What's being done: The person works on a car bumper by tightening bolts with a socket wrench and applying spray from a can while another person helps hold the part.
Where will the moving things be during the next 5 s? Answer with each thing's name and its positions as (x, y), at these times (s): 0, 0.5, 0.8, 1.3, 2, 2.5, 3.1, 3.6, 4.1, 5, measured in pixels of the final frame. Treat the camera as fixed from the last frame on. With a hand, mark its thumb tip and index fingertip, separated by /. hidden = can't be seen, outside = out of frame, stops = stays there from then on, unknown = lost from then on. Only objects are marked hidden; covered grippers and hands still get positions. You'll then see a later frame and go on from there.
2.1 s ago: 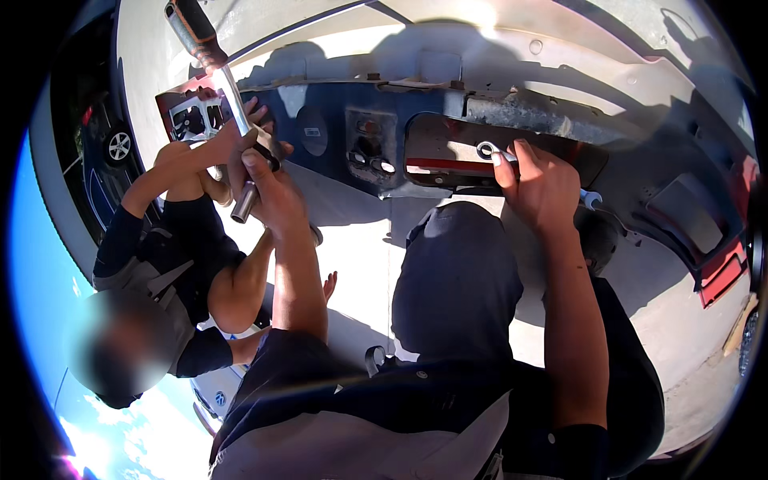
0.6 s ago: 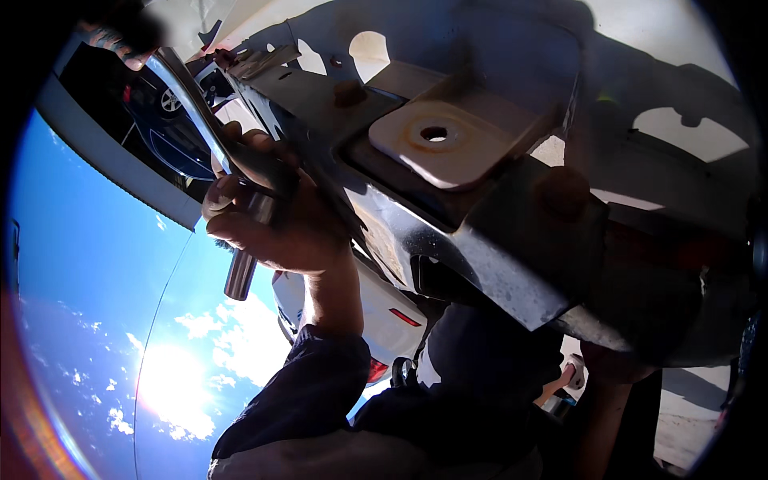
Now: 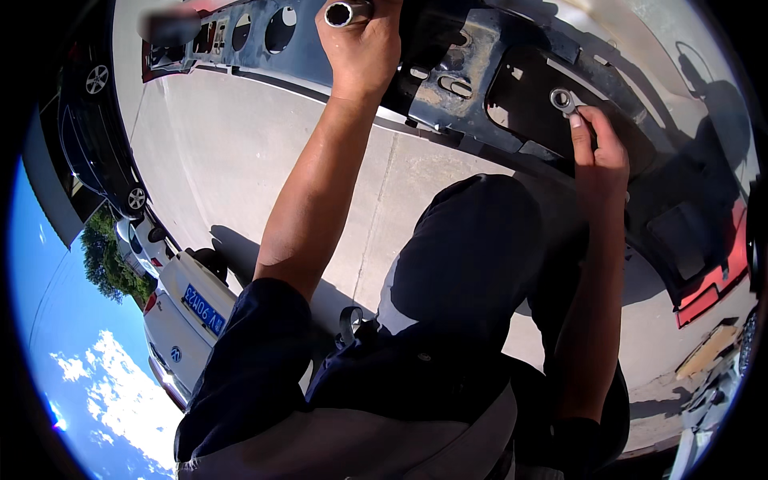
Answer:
ratchet socket wrench with black and orange handle: (348, 12) hidden hidden hidden hidden hidden outside outside hidden outside
silver combination wrench: (578, 118) (605, 126) (601, 104) (595, 69) (589, 64) (588, 81) (584, 113) (594, 124) (594, 112) (579, 106)
red bumper with metal reinforcement beam: (450, 66) (487, 69) (514, 71) (533, 77) (523, 79) (496, 62) (473, 50) (467, 47) (480, 46) (476, 41)
left hand: outside outside outside outside outside (422, 8)/(417, 7) (385, 6)/(398, 11) outside unknown
right hand: (575, 118)/(577, 110) (599, 129)/(604, 120) (595, 113)/(592, 106) (588, 76)/(590, 82) (570, 65)/(563, 75) (574, 81)/(583, 88) (577, 108)/(582, 104) (581, 111)/(595, 115) (579, 105)/(595, 106) (567, 94)/(573, 97)

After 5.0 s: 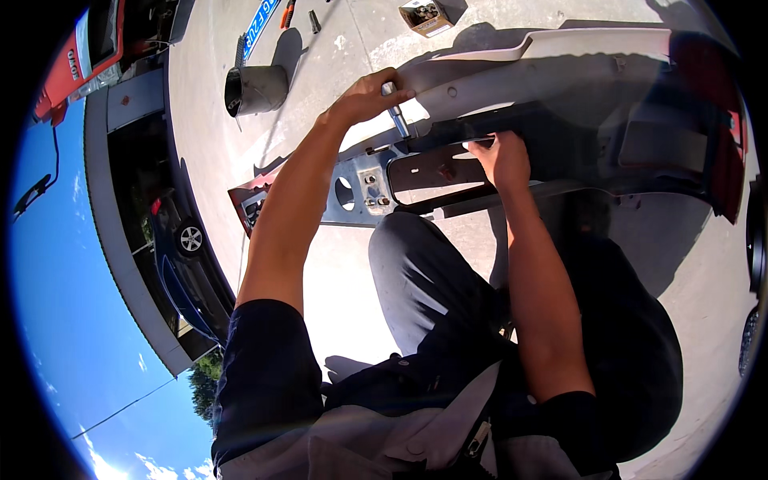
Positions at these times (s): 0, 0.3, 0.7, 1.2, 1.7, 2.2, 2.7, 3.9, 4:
ratchet socket wrench with black and orange handle: (379, 96) (379, 92) (384, 93) (389, 92) (358, 106) (344, 107) (343, 111) (336, 104) (335, 105)
silver combination wrench: (486, 142) (480, 139) (487, 140) (489, 134) hidden hidden hidden (470, 132) (475, 132)
red bumper with metal reinforcement beam: (414, 150) (415, 145) (414, 146) (409, 146) (408, 155) (405, 152) (403, 151) (395, 161) (395, 161)
left hand: (414, 95)/(398, 90) (407, 85)/(392, 84) (401, 87)/(391, 83) (411, 88)/(402, 82) (363, 105)/(361, 112) (334, 104)/(337, 121) (334, 114)/(329, 128) (331, 109)/(319, 125) (330, 110)/(318, 125)
right hand: (468, 143)/(482, 139) (468, 141)/(482, 141) (469, 140)/(488, 136) (468, 140)/(485, 137) (469, 137)/(493, 145) (464, 137)/(479, 142) (463, 139)/(485, 152) (485, 117)/(481, 119) (488, 117)/(483, 120)

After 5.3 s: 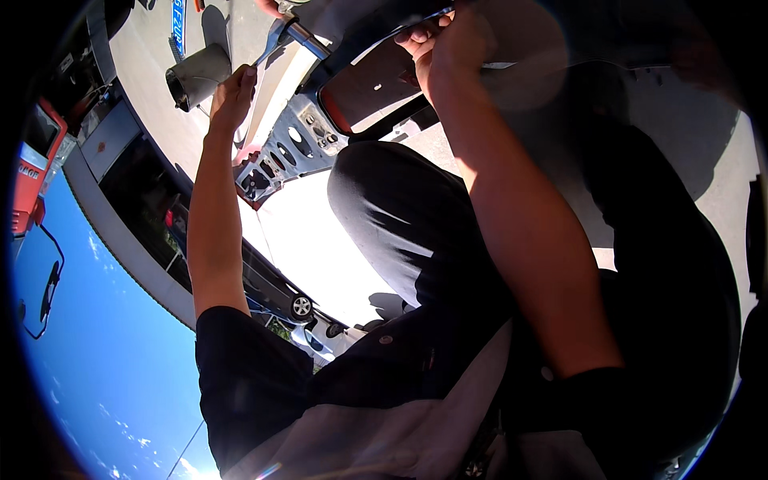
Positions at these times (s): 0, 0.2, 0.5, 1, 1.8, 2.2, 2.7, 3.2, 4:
ratchet socket wrench with black and orange handle: (260, 60) (254, 55) (258, 54) (257, 60) (269, 65) (270, 68) (273, 58) (269, 84) (288, 128)
silver combination wrench: (430, 20) (425, 14) (424, 17) (401, 70) (399, 87) (529, 51) (658, 209) hidden outside
red bumper with metal reinforcement beam: (330, 78) (330, 78) (330, 78) (330, 78) (330, 78) (330, 78) (330, 78) (334, 96) (345, 65)
left hand: (252, 66)/(252, 85) (241, 59)/(238, 84) (244, 59)/(237, 88) (245, 64)/(239, 84) (262, 68)/(258, 90) (263, 73)/(261, 87) (267, 63)/(268, 77) (265, 86)/(261, 99) (300, 128)/(279, 143)
right hand: (455, 1)/(441, 13) (453, 1)/(440, 11) outside/(413, 9) (424, 18)/(407, 35) (403, 43)/(400, 62) outside unknown

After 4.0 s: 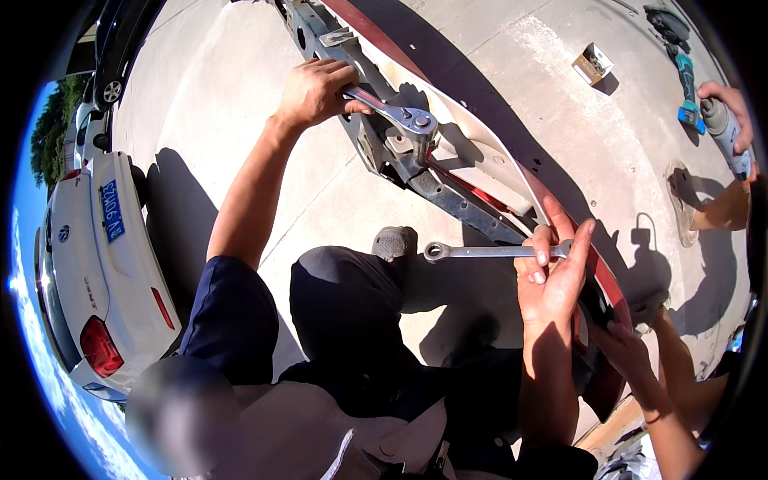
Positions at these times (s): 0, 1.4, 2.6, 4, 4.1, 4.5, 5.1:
ratchet socket wrench with black and orange handle: (366, 98) (331, 122) (380, 112) (353, 90) (347, 87) (378, 107) (372, 125)
silver combination wrench: (498, 252) (608, 328) (579, 221) stops
red bumper with metal reinforcement beam: (432, 144) (416, 193) (450, 162) (426, 151) (426, 149) (410, 111) (437, 165)
white and orange spray can: (727, 134) (727, 134) (727, 134) (727, 134) (393, 167) (434, 183) (558, 164)
left hand: (370, 117)/(346, 86) (331, 101)/(332, 98) (359, 109)/(368, 96) (373, 102)/(380, 96) (370, 104)/(378, 96) (369, 111)/(381, 94) (362, 114)/(359, 106)
right hand: (598, 221)/(545, 203) (671, 347)/(665, 326) (593, 192)/(590, 178) (379, 175)/(352, 159) (377, 190)/(351, 161) (381, 238)/(370, 171) (540, 132)/(560, 112)

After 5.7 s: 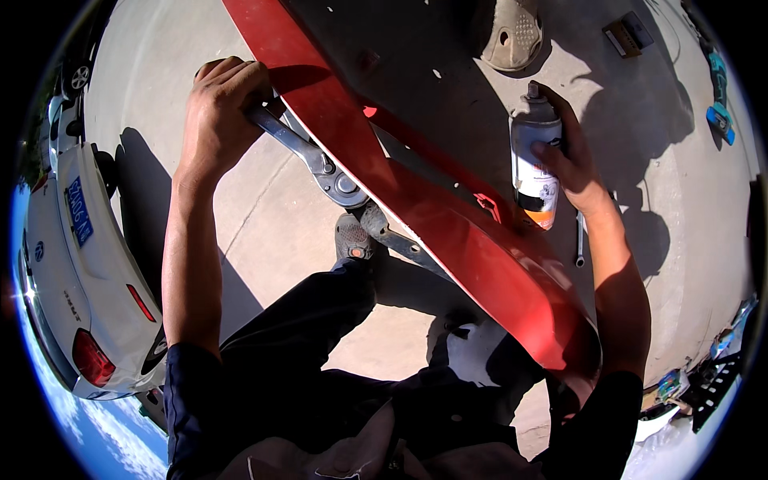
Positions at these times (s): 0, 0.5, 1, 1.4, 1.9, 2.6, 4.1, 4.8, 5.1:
ratchet socket wrench with black and orange handle: (274, 126) (251, 118) (201, 119) hidden hidden hidden (273, 227) (264, 208) (264, 208)
red bumper with metal reinforcement beam: (372, 162) (342, 163) (315, 165) (312, 166) (315, 170) (308, 178) (379, 155) stops
white and orange spray can: (536, 160) (401, 140) (404, 147) (425, 132) (418, 129) (421, 128) (563, 243) (579, 269) (589, 262)
left hand: (269, 101)/(257, 97) (231, 98)/(232, 98) (205, 102)/(197, 114) (186, 89)/(204, 102) (192, 90)/(198, 104) (214, 99)/(203, 108) (295, 204)/(283, 209) (288, 172)/(279, 159) (282, 122)/(290, 119)
right hand: (534, 145)/(534, 91) (417, 126)/(402, 106) (394, 142)/(364, 115) (382, 136)/(351, 124) (374, 140)/(343, 124) (379, 138)/(348, 127) (541, 233)/(627, 192) (553, 261)/(676, 277) (560, 244)/(681, 261)

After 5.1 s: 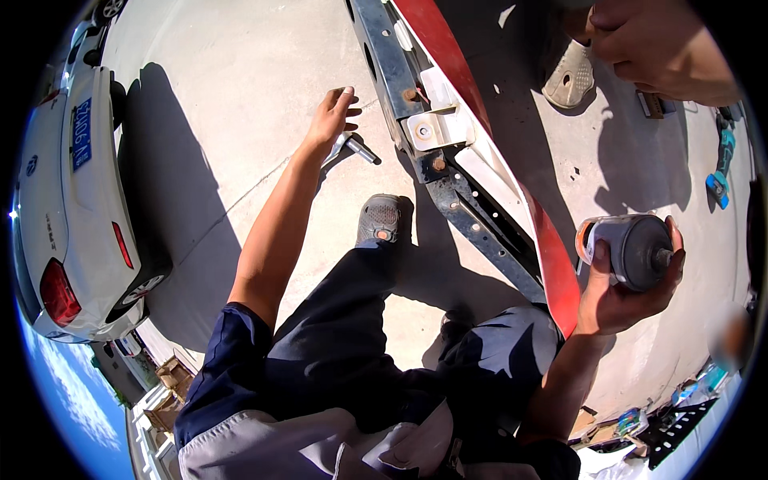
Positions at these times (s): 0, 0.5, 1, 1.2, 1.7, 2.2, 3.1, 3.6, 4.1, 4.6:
ratchet socket wrench with black and orange handle: (330, 154) (330, 154) (324, 157) (322, 160) (326, 175) (204, 232) (127, 328) (150, 237) (140, 243) (138, 239)
silver combination wrench: (585, 239) (585, 239) (585, 239) (585, 239) (585, 239) (580, 240) (363, 338) (317, 310) (312, 305) (345, 294)
white and orange spray can: (624, 250) (519, 195) (615, 192) (553, 239) stops
left hand: (350, 88)/(352, 89) (367, 96)/(368, 96) (342, 160)/(334, 143) (338, 158)/(333, 142) (329, 170)/(322, 155) (223, 212)/(207, 185) (270, 128)/(271, 125) (283, 88)/(278, 90) (277, 96)/(271, 98) (292, 101)/(282, 102)
right hand: (603, 236)/(685, 246) (643, 219)/(701, 218) (656, 202)/(682, 218) (660, 218)/(677, 226) (579, 259)/(589, 259) (576, 251)/(583, 250) (456, 297)/(449, 292) (410, 310)/(416, 284) (405, 308)/(394, 299) (420, 273)/(407, 265)

